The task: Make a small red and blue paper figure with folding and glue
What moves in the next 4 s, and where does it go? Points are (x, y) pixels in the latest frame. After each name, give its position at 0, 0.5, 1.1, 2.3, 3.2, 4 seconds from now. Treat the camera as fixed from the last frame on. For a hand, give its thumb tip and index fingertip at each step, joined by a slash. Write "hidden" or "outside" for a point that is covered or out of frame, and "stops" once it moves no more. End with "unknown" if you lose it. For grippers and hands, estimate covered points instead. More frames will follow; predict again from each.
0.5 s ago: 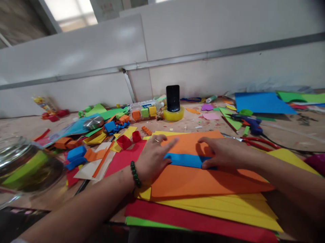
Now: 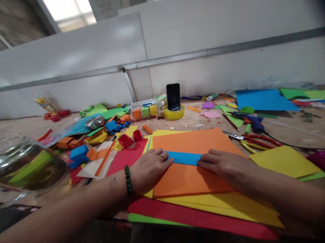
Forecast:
long folded blue paper strip: (185, 159) (186, 158) (180, 142) (183, 160) (185, 146) (187, 147)
left hand: (169, 166)/(172, 162) (163, 165)/(161, 166) (165, 130)/(165, 137) (187, 163)/(179, 171) (175, 147)/(179, 148) (176, 145)/(175, 152)
right hand: (210, 169)/(198, 168) (222, 165)/(211, 168) (198, 157)/(200, 168) (186, 149)/(189, 141) (196, 138)/(203, 130) (197, 141)/(201, 127)

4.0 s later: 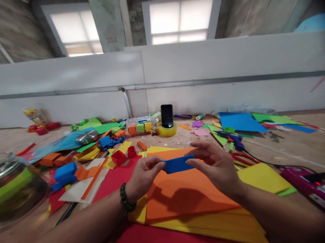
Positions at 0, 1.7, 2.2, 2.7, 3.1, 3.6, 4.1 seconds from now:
long folded blue paper strip: (179, 164) (162, 172) (159, 168) (159, 167) (159, 166) (155, 163) (156, 167)
red and yellow handled scissors: (242, 159) hidden (236, 149) (244, 130) (241, 111) (246, 116) hidden
small yellow paper piece: (264, 178) hidden (254, 173) (252, 151) (237, 139) (191, 169) (191, 169)
left hand: (169, 162)/(168, 169) (171, 168)/(168, 166) (162, 153)/(167, 161) (170, 166)/(166, 161) (168, 163)/(164, 161) (161, 153)/(161, 158) (159, 154)/(165, 160)

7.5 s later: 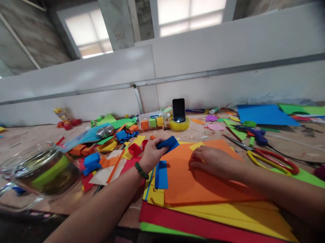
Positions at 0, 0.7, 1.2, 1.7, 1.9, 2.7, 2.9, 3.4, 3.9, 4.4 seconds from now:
long folded blue paper strip: (168, 145) (196, 174) (196, 172) (195, 170) (194, 170) (194, 163) (194, 164) (197, 169) (203, 166) (201, 163)
left hand: (169, 149)/(171, 144) (193, 170)/(191, 160) (195, 164)/(189, 156) (191, 163)/(187, 153) (189, 166)/(184, 150) (189, 165)/(187, 156) (189, 165)/(188, 156) (189, 168)/(189, 157) (173, 182)/(175, 165) (201, 168)/(192, 161)
right hand: (190, 161)/(191, 162) (207, 177)/(203, 168) (209, 175)/(200, 153) (207, 174)/(205, 176) (205, 174)/(205, 176) (208, 170)/(210, 173) (206, 170)/(208, 172) (205, 173)/(199, 153) (207, 169)/(210, 167) (199, 175)/(202, 183)

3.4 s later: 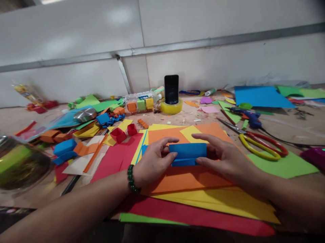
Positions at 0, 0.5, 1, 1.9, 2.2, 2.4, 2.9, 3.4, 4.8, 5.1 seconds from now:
long folded blue paper strip: (187, 155) (194, 151) (192, 149) (187, 168) (188, 162) (190, 165) (194, 172) (194, 178) (194, 187) (193, 185)
left hand: (178, 153)/(179, 141) (160, 168)/(164, 150) (191, 154)/(182, 146) (185, 163)/(187, 161) (181, 160)/(188, 154) (186, 162)/(190, 158) (194, 170)/(181, 177) (193, 172)/(180, 181) (199, 173)/(190, 170) (197, 171)/(189, 164)
right hand: (195, 158)/(191, 137) (198, 154)/(200, 152) (189, 161)/(191, 169) (193, 157)/(194, 158) (199, 153)/(198, 153) (196, 156)/(195, 154) (196, 162)/(198, 169) (195, 168)/(197, 173) (189, 154)/(185, 149) (189, 154)/(185, 149)

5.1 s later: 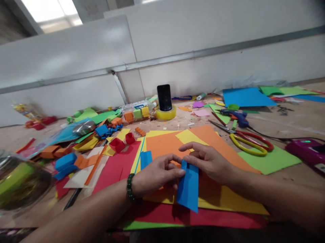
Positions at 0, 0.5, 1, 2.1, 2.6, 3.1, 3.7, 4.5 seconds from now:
long folded blue paper strip: (189, 186) (190, 177) (187, 166) (183, 165) (180, 164) (182, 165) stops
dark blue glue gun: (238, 117) (238, 117) (238, 117) hidden (266, 90) (261, 96) (269, 102) (298, 92)
light green paper triangle: (221, 114) (221, 114) (221, 114) (221, 114) (243, 89) (231, 93) (233, 104) (222, 101)
left hand: (191, 171)/(185, 167) (181, 167)/(181, 153) (188, 163)/(180, 166) (181, 180)/(183, 160) (178, 179)/(179, 166) (178, 177)/(183, 166) (205, 102)/(202, 115) (212, 95)/(210, 98)
right hand: (183, 156)/(180, 153) (184, 153)/(180, 149) (182, 165)/(177, 146) unknown

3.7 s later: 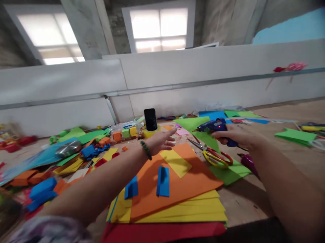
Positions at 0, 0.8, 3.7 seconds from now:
dark blue glue gun: (216, 128) (232, 121) (177, 168)
light green paper triangle: (196, 128) (193, 123) (189, 135)
left hand: (176, 127)/(176, 136) (185, 119)/(185, 121) outside/(167, 204)
right hand: (208, 136)/(220, 138) (220, 130)/(225, 131) (179, 174)/(179, 176)

